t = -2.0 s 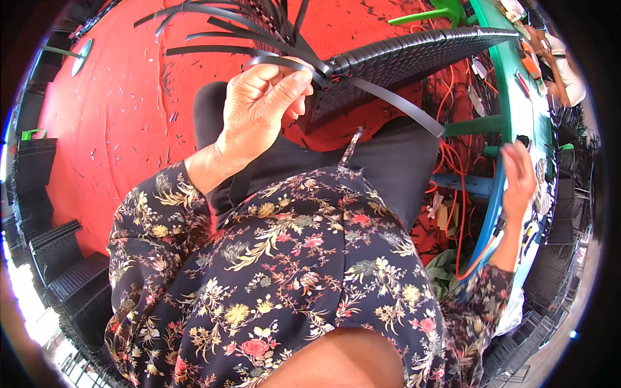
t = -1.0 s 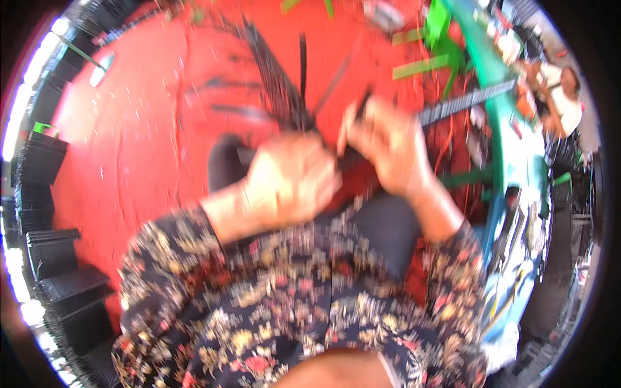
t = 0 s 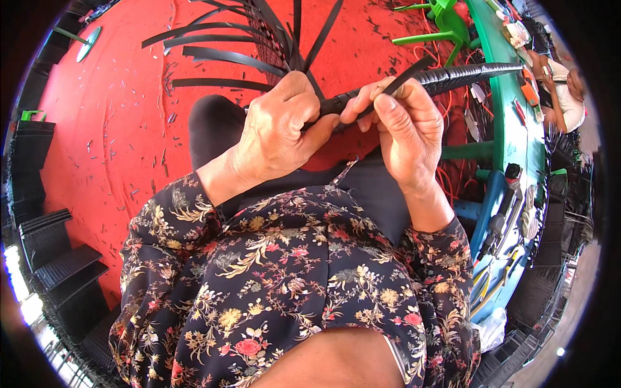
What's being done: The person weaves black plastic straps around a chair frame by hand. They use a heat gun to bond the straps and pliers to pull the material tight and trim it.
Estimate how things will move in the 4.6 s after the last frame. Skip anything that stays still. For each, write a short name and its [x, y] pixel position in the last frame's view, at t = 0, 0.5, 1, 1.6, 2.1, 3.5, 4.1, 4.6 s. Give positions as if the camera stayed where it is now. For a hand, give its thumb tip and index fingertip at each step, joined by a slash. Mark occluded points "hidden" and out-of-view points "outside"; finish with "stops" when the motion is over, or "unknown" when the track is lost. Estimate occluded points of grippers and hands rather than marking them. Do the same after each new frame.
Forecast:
black woven chair frame: [335, 102] [337, 107] [333, 108] [341, 106] [346, 107] [340, 118] [347, 116] [352, 114]
black plastic strap: [398, 82] [404, 88] [398, 89] [407, 94] [402, 142] [406, 146] stops
black plastic strap: hidden hidden hidden [288, 110] [293, 111] [386, 70] [377, 66] [345, 91]
left hand: [326, 119]/[309, 119] [322, 133]/[301, 138] [314, 127]/[298, 130] [297, 116]/[284, 112] [297, 117]/[288, 108] [317, 81]/[322, 63] [322, 119]/[327, 106] [316, 128]/[327, 108]
right hand: [382, 94]/[371, 97] [391, 97]/[379, 100] [385, 95]/[374, 95] [394, 97]/[382, 98] [383, 145]/[387, 135] [374, 97]/[366, 90] [370, 84]/[369, 66] [338, 63]/[350, 62]

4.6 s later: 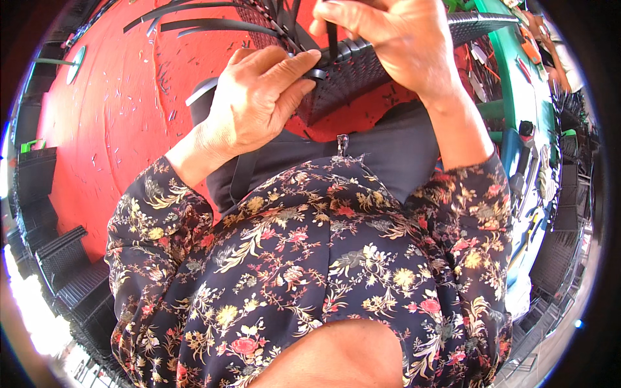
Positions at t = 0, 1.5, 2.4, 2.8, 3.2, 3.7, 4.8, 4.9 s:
black woven chair frame: [344, 63] [341, 53] [318, 38] [339, 55] [327, 53] [329, 49] [334, 47] [336, 47]
black plastic strap: [332, 34] hidden hidden [339, 78] [349, 88] [333, 78] [335, 67] [335, 67]
left hand: [306, 84]/[315, 60] [312, 48]/[301, 52] [314, 85]/[315, 73] [310, 78]/[317, 54] [297, 71]/[306, 48] [294, 60]/[305, 47] [297, 52]/[309, 43] [296, 51]/[312, 40]
right hand: [319, 4]/[333, 2] [370, 11]/[367, 2] [314, 64]/[315, 33] [350, 92]/[352, 79] [350, 101]/[355, 90] [345, 93]/[351, 87] [344, 84]/[347, 78] [347, 83]/[348, 78]

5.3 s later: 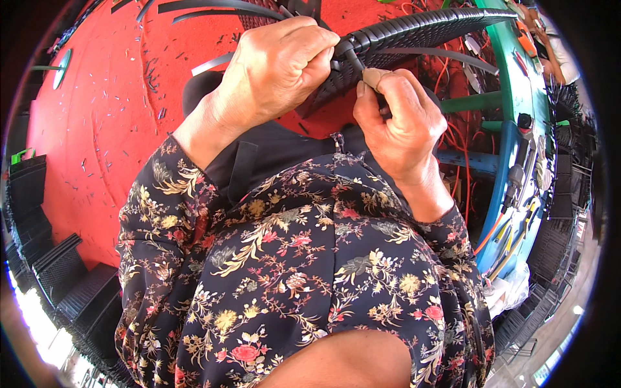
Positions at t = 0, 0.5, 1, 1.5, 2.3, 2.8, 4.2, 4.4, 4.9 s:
black woven chair frame: [359, 45] [360, 42] [361, 41] [361, 46] [365, 45] [356, 62] [313, 20] [339, 36] [317, 49]
black plastic strap: [439, 52] [439, 52] [439, 52] [441, 58] [436, 73] [392, 40] hidden hidden [356, 25]
left hand: [324, 47]/[332, 41] [324, 44]/[331, 38] [324, 42]/[337, 35] [324, 44]/[333, 37] [344, 45]/[333, 47] [328, 49]/[326, 45] [393, 69]/[382, 56] [343, 67]/[327, 57] [315, 60]/[305, 25]
right hand: [365, 82]/[369, 84] [359, 80]/[364, 79] [360, 72]/[365, 68] [386, 76]/[391, 62] outside [362, 54]/[361, 38] [404, 65]/[403, 39] [365, 62]/[351, 29] [319, 42]/[313, 19]

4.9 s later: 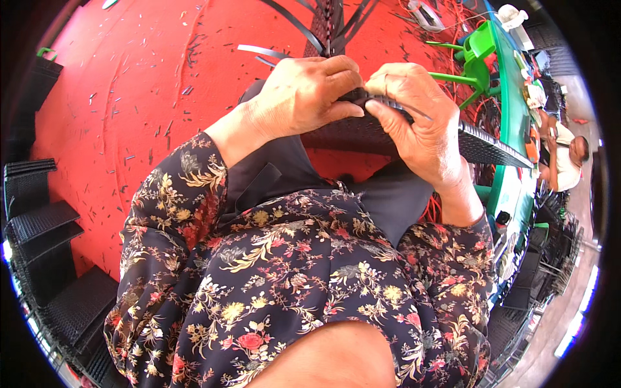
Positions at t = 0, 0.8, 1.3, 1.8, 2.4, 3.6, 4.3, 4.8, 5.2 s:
black woven chair frame: [361, 107] [381, 111] [401, 121] [403, 128] [399, 130] [400, 131] [372, 134] [380, 138] [385, 131]
black plastic strap: [400, 105] [402, 54] [430, 64] [454, 93] [413, 88] [421, 118] [421, 164] stops
left hand: [352, 112]/[358, 81] [381, 113]/[370, 87] [387, 116]/[387, 92] [382, 127]/[391, 102] [377, 126]/[379, 95] [379, 131]/[383, 103] [365, 149]/[370, 119] [361, 154]/[373, 128] [370, 139]/[378, 111]
right hand: [368, 105]/[373, 87] [408, 64]/[402, 95] [429, 38]/[432, 70] [418, 88]/[404, 73] [384, 107]/[384, 103] [386, 100]/[368, 95] [366, 125]/[355, 119] [373, 129]/[364, 123] [432, 108]/[432, 87]

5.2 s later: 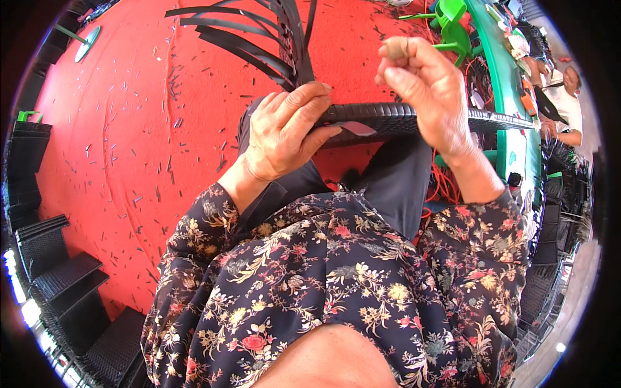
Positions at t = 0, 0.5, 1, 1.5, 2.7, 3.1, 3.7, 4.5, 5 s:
black woven chair frame: [344, 116] [346, 109] [336, 128] [347, 120] [348, 121] [349, 122] [356, 121] [355, 109] [356, 112]
black plastic strap: [354, 127] [343, 166] [391, 79] [402, 60] [337, 73] [321, 66] [326, 67] [331, 67] [333, 73]
left hand: [333, 129]/[329, 99] [326, 131]/[325, 103] [337, 134]/[331, 102] [342, 132]/[335, 99] [316, 130]/[317, 107] [322, 129]/[319, 112] [326, 121]/[339, 100] [327, 110]/[341, 95] [322, 109]/[336, 94]
right hand: [381, 76]/[376, 55] [334, 148]/[326, 135] [356, 99]/[350, 117] [365, 82]/[374, 116] [315, 43]/[331, 45] [323, 64]/[324, 66] [325, 58]/[332, 61] [310, 46]/[323, 64] [340, 62]/[338, 56]

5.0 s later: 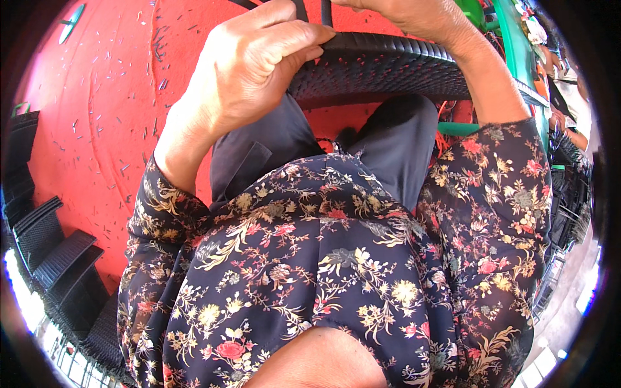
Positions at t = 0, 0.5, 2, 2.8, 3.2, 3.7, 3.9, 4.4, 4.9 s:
black woven chair frame: [354, 56] [345, 59] [355, 68] [359, 75] [358, 75] [362, 71] [362, 75] [370, 78] [370, 77]
black plastic strap: [326, 14] hidden [338, 29] [362, 53] [349, 47] [349, 47] [352, 53] [359, 51] [364, 49]
left hand: [308, 52]/[328, 32] [293, 53]/[313, 36] [303, 80]/[333, 46] [307, 91]/[339, 52] [306, 93]/[338, 53] [307, 92]/[338, 47] [305, 98]/[337, 54] [307, 96]/[339, 59] [326, 95]/[349, 70]
right hand: outside [327, 26]/[304, 22] [339, 35]/[301, 28] [352, 76]/[327, 74] [361, 65]/[316, 58] [352, 75]/[303, 77] [367, 82]/[311, 76] [369, 72]/[309, 63] [349, 78]/[297, 53]

